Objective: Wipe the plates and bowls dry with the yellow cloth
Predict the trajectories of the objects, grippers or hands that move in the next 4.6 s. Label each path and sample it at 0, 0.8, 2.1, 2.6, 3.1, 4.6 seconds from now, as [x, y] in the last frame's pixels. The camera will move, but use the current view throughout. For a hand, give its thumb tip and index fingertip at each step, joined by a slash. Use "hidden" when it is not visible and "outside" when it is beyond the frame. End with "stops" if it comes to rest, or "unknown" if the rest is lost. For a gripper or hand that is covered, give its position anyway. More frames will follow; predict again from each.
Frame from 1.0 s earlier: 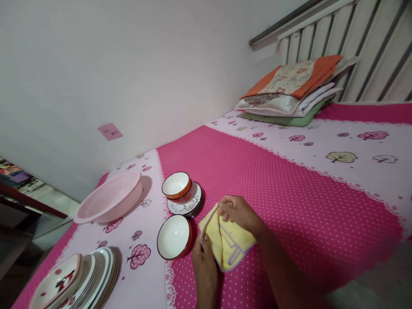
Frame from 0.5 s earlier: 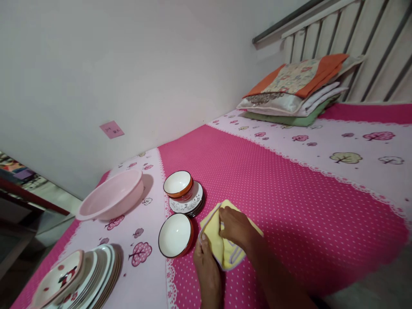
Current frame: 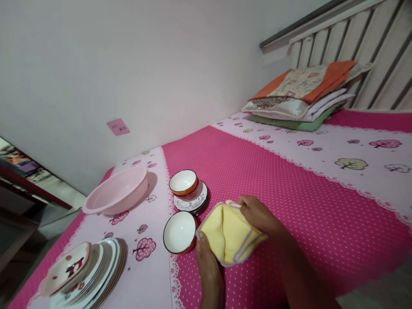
yellow cloth with purple trim: [230, 233] [236, 221] [237, 220] [233, 231] [230, 239] [231, 243]
left hand: [201, 228]/[208, 224] [240, 239]/[233, 228] [241, 243]/[242, 242] [204, 228]/[204, 230] [210, 225]/[211, 227] [215, 223]/[216, 226]
right hand: [243, 208]/[243, 210] [248, 200]/[245, 200] [248, 195]/[246, 196] [235, 204]/[239, 206] [224, 228]/[224, 225] [212, 227]/[214, 221]

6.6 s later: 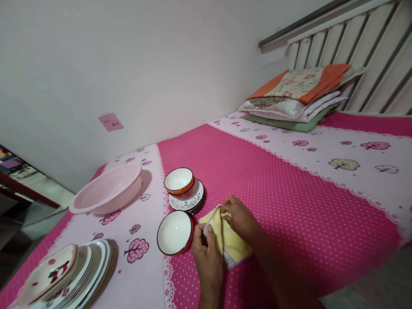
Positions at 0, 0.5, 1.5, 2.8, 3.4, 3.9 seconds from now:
yellow cloth with purple trim: [226, 237] [223, 235] [219, 234] [221, 225] [221, 221] [223, 225]
left hand: [210, 223]/[215, 233] [215, 223]/[219, 233] [208, 221]/[212, 228] [231, 229]/[238, 242] [242, 243]/[239, 230] [229, 233]/[233, 238]
right hand: [227, 216]/[222, 217] [224, 208]/[221, 214] [217, 236]/[219, 234] [227, 206]/[225, 204] [225, 204]/[222, 207] [224, 218]/[229, 222]

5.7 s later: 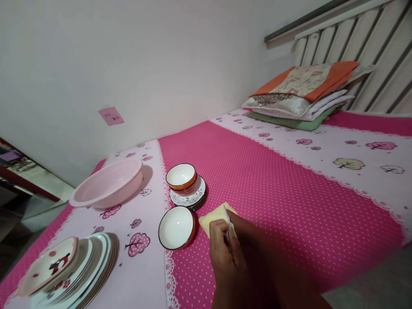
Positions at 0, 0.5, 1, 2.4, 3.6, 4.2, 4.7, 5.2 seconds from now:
yellow cloth with purple trim: [218, 218] [217, 218] [226, 227] [216, 220] [217, 226] [219, 233] [213, 228] [205, 221]
left hand: [227, 229]/[234, 232] [231, 226]/[237, 236] [214, 221]/[217, 221] [215, 221]/[207, 208] [216, 227]/[214, 217] [215, 224]/[211, 219] [198, 213]/[206, 201] [191, 219]/[203, 203]

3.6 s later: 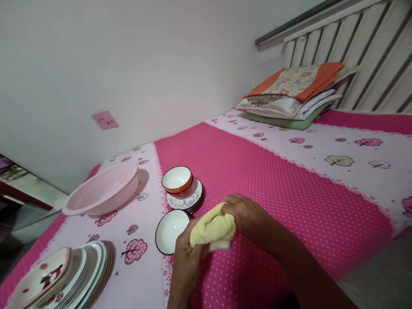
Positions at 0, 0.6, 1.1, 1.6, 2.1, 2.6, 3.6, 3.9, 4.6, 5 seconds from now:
yellow cloth with purple trim: [213, 229] [215, 236] [210, 231] [201, 224] [220, 222] [222, 228] [218, 225] [219, 227] [218, 229] [233, 225]
left hand: [212, 229]/[211, 220] [212, 227]/[208, 222] [194, 216]/[203, 203] [188, 223]/[199, 206] [207, 219]/[200, 210] [220, 226]/[221, 228] [225, 228]/[203, 213] [214, 229]/[207, 220] [216, 228]/[207, 215] [206, 220]/[207, 218]
right hand: [221, 218]/[227, 228] [227, 221]/[234, 229] [233, 192]/[229, 193] [221, 213]/[222, 216] [233, 203]/[234, 211] [224, 209]/[230, 219] [224, 210]/[222, 219] [225, 218]/[218, 219] [223, 216]/[220, 218] [237, 208]/[238, 210]

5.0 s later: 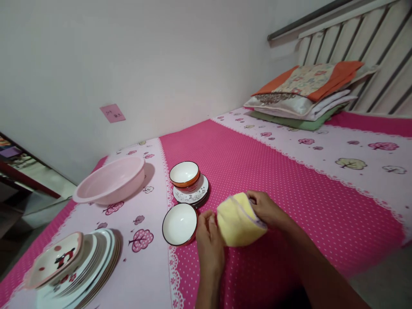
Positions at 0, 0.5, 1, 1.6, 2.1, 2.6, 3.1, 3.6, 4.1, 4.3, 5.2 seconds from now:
left hand: [213, 214]/[214, 212] [226, 219]/[221, 221] [226, 217]/[219, 218] [226, 219]/[223, 214] [230, 221]/[227, 212] [216, 213]/[218, 211] [224, 226]/[216, 216] [217, 216]/[217, 216] [221, 224]/[217, 219] [223, 222]/[220, 220] [223, 219]/[221, 222]
right hand: [244, 204]/[245, 206] [243, 210]/[240, 207] [237, 209]/[237, 205] [237, 206]/[235, 206] [243, 193]/[251, 202] [237, 201]/[238, 206] [239, 199]/[242, 207] [240, 198]/[244, 206] [245, 193]/[242, 206] [238, 203]/[237, 203] [240, 203]/[242, 199]

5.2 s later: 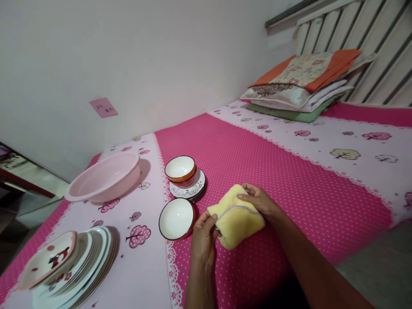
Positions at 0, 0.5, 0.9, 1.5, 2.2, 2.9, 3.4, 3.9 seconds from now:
yellow cloth with purple trim: [236, 216] [235, 218] [236, 216] [236, 218] [231, 215] [227, 217] [225, 218] [225, 213]
left hand: [220, 213]/[218, 215] [217, 212]/[209, 222] [214, 211]/[212, 210] [220, 212]/[218, 219] [215, 208]/[213, 210] [210, 210]/[208, 222] [213, 210]/[208, 208] [222, 219]/[218, 204]
right hand: [237, 196]/[239, 193] [238, 196]/[239, 192] [237, 195]/[238, 189] [237, 196]/[238, 190] [237, 197]/[241, 197] [233, 189]/[239, 195] [228, 192]/[232, 197] [232, 193]/[235, 197]

